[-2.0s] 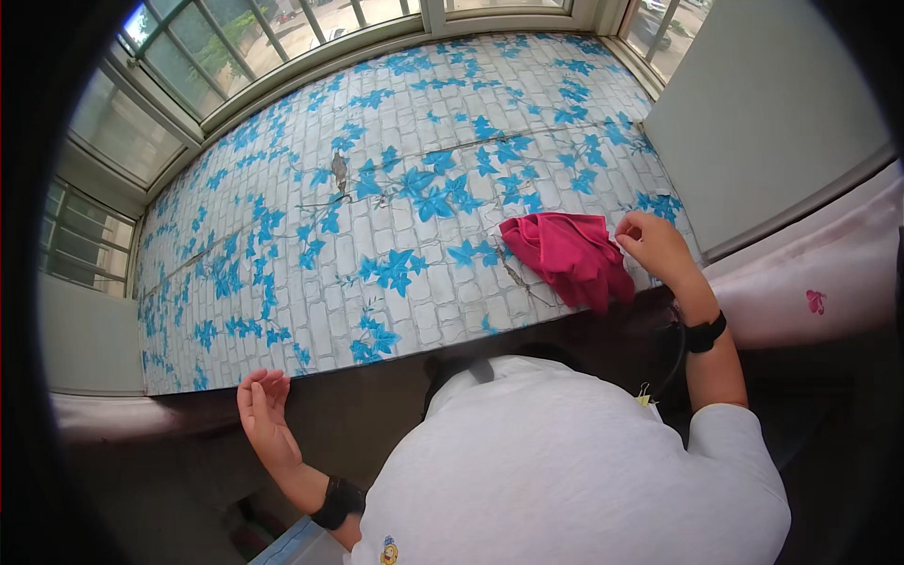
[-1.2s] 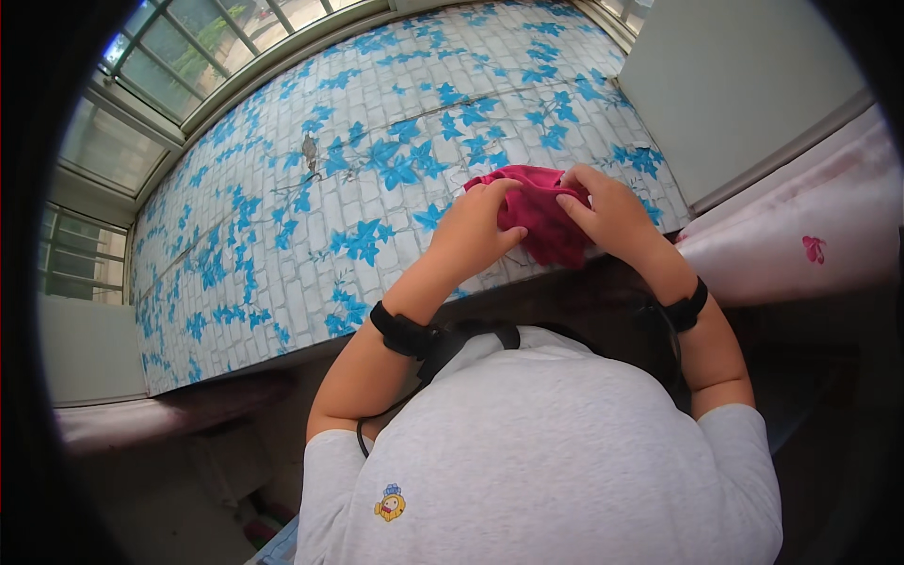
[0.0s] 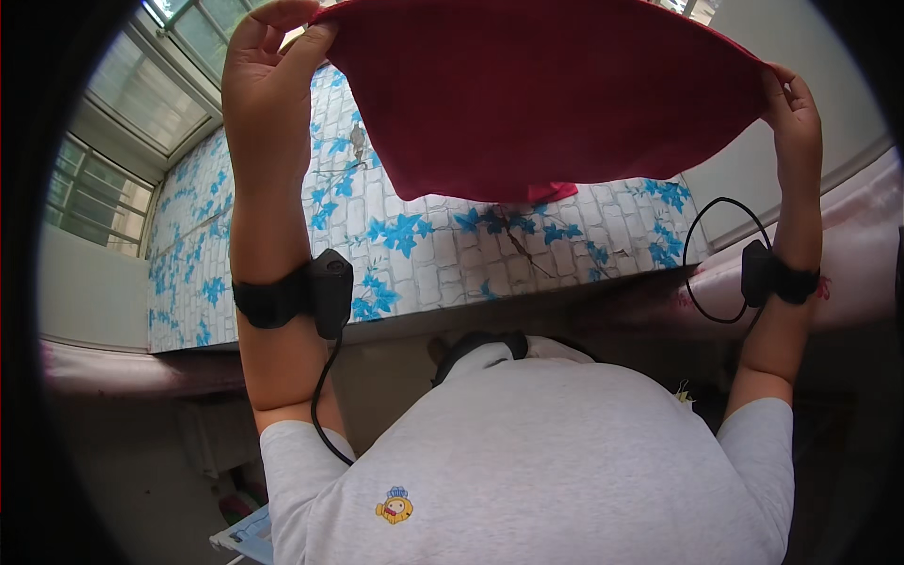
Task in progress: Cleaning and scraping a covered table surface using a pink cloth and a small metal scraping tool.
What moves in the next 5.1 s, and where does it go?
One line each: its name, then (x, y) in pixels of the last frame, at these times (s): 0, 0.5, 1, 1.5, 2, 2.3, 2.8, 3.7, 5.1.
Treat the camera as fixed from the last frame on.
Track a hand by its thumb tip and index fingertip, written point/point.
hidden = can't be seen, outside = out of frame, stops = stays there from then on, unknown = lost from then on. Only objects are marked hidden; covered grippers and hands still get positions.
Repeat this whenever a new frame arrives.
pink cloth: (537, 99) (542, 138) (555, 203) (494, 190) (500, 210) (483, 232) (430, 245) (420, 236) (427, 254)
left hand: (310, 30)/(306, 7) (359, 24)/(344, 33) (434, 259)/(421, 242) (185, 160)/(205, 142) (278, 179)/(284, 184) (312, 192)/(310, 195) (307, 225)/(347, 223) (318, 250)/(317, 230) (316, 163)/(331, 157)
right hand: (767, 70)/(757, 60) (775, 69)/(762, 57) (749, 107)/(743, 103) (814, 116)/(807, 111) (757, 87)/(756, 89) (668, 97)/(674, 111) (438, 167)/(445, 159) (489, 201)/(486, 194) (439, 237)/(444, 232)

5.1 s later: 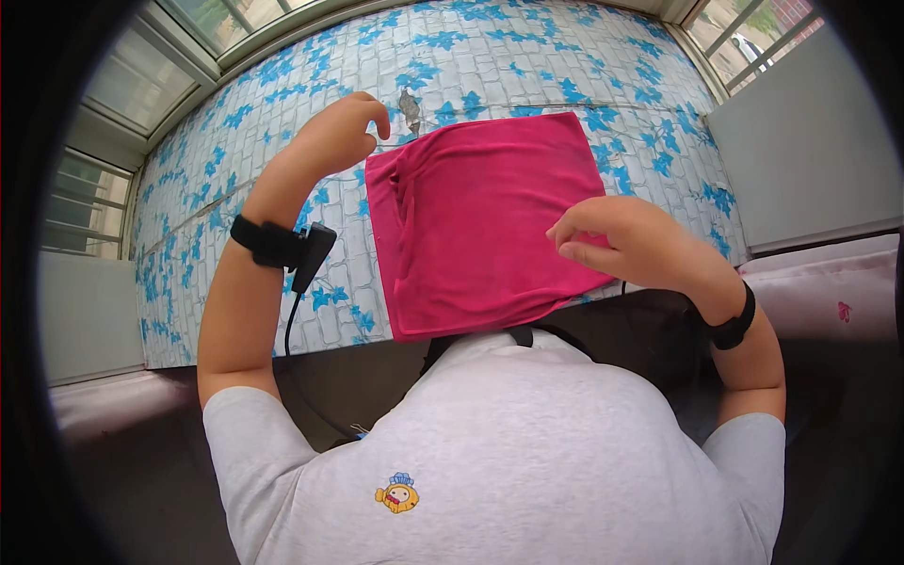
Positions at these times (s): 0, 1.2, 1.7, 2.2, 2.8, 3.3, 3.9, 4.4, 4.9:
left hand: (364, 140)/(382, 133) (596, 261)/(619, 236) (717, 313)/(715, 315) (676, 355)/(732, 330) (441, 402)/(441, 415) (424, 408)/(426, 419) (433, 408)/(435, 418) (428, 404)/(431, 415) (527, 313)/(523, 317)
right hand: (568, 252)/(564, 242) (662, 117)/(652, 95) (739, 81)/(729, 68) unknown

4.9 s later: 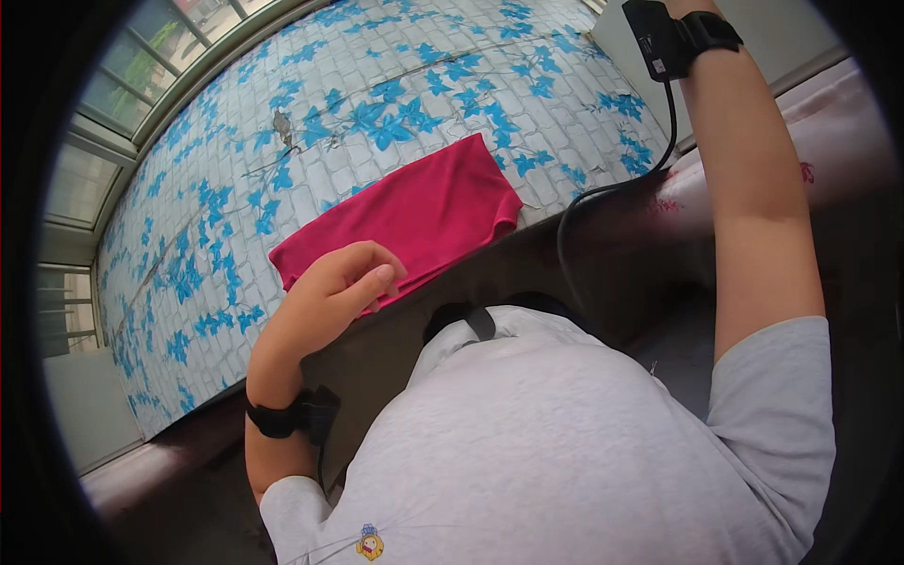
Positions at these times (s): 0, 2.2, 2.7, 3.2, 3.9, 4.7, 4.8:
pink cloth: (403, 220) (403, 220) (403, 220) (403, 220) (377, 240) (586, 143) (612, 128)
left hand: (392, 272)/(401, 279) (693, 307)/(660, 349) (672, 349)/(640, 357) (660, 392)/(639, 379) (319, 311)/(310, 290) (286, 359)/(281, 350) (290, 364)/(285, 355)

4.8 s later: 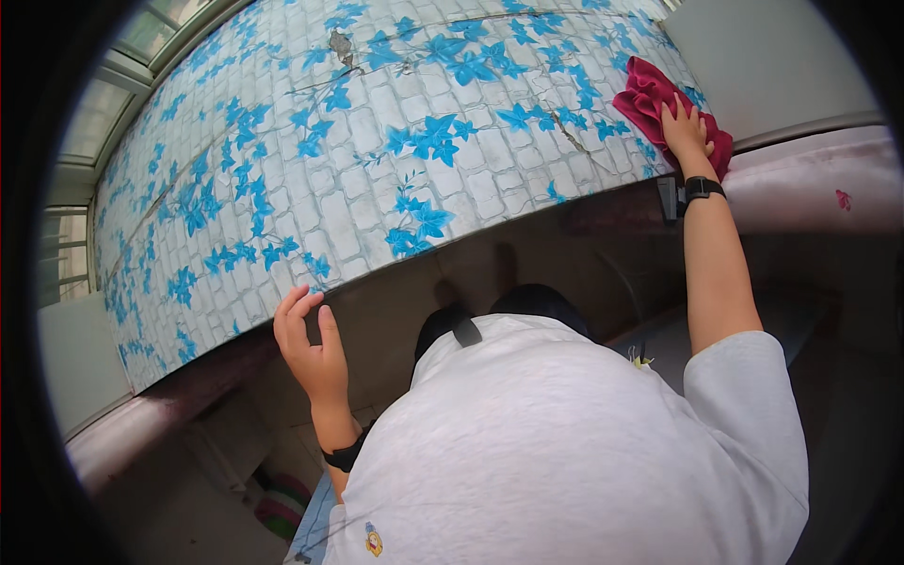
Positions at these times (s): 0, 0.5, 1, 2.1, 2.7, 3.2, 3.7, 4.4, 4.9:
pink cloth: (667, 113) (484, 162) (654, 146) (609, 85) (586, 55) (522, 10) (660, 115) (398, 79) (678, 110)
left hand: (324, 308)/(319, 298) (345, 249)/(338, 234) (400, 202)/(395, 183) (347, 207)/(339, 205) (365, 205)/(355, 202) (365, 204)/(353, 201) (369, 195)/(352, 190) (360, 192)/(343, 193) (365, 188)/(352, 185)
right hand: (657, 104)/(675, 94) (452, 225)/(430, 182) (651, 148)/(668, 119) (630, 59)/(634, 35) (567, 38)/(606, 7) outside (660, 117)/(661, 73) (366, 70)/(338, 44) (692, 102)/(677, 79)

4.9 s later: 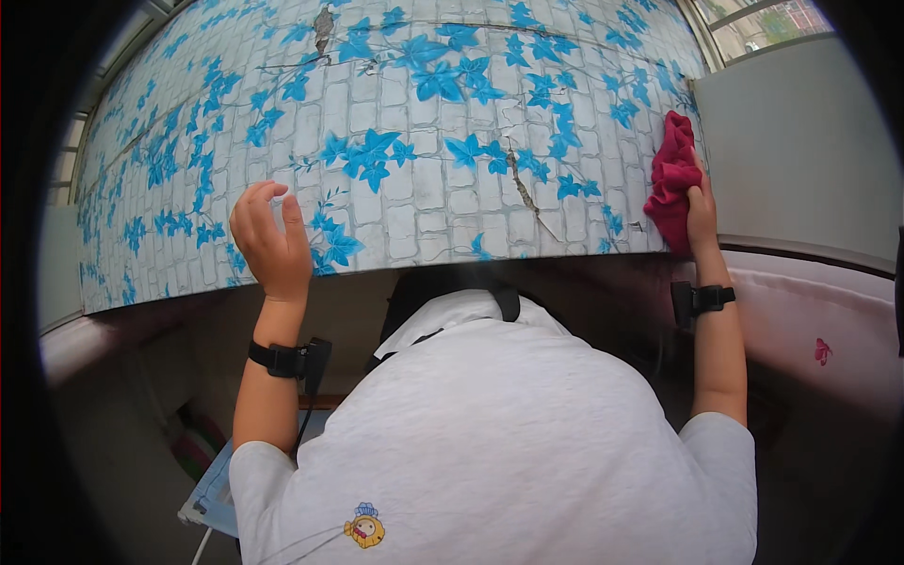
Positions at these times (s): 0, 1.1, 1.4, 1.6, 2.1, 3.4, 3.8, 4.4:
pink cloth: (674, 181) (195, 187) (225, 183) (242, 182) (271, 158) (271, 158) (271, 158) (275, 181)
left hand: (291, 195)/(283, 187) (197, 323)/(184, 313) (265, 278)/(269, 248) (360, 245)/(372, 220) (415, 290)/(440, 277) (535, 326)/(538, 326) (550, 291)/(567, 280) (272, 157)/(262, 118)
right hand: (692, 177)/(686, 146) (212, 196)/(191, 162) (243, 164)/(226, 128) (262, 202)/(252, 127) (363, 29)/(382, 16) unknown

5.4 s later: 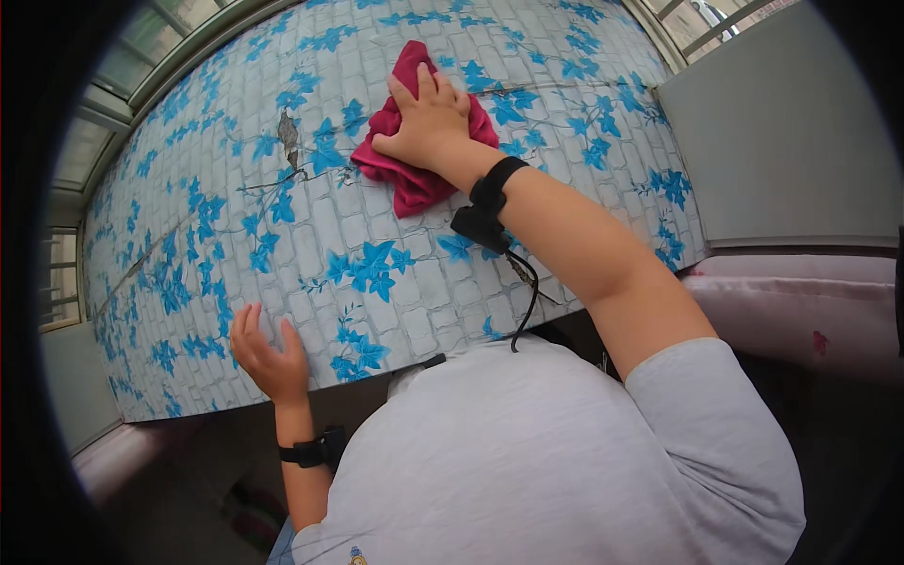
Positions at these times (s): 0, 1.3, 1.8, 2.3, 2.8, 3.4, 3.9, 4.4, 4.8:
pink cloth: (421, 136) (353, 108) (633, 55) (614, 27) (598, 4) (375, 20) (636, 34) (378, 41) (455, 8)
left hand: (278, 322)/(255, 304) (274, 333)/(258, 320) (298, 347)/(281, 334) (300, 355)/(279, 343) (311, 359)/(282, 341) (312, 348)/(284, 334) (318, 344)/(285, 329) (317, 338)/(280, 326) (320, 334)/(285, 321)
right hand: (380, 139)/(395, 79) (333, 109)/(300, 93) (623, 34)/(649, 32) (593, 17)/(613, 6) outside (350, 49)/(326, 37) (616, 20)/(614, 9) (348, 67)/(338, 42) (460, 1)/outside

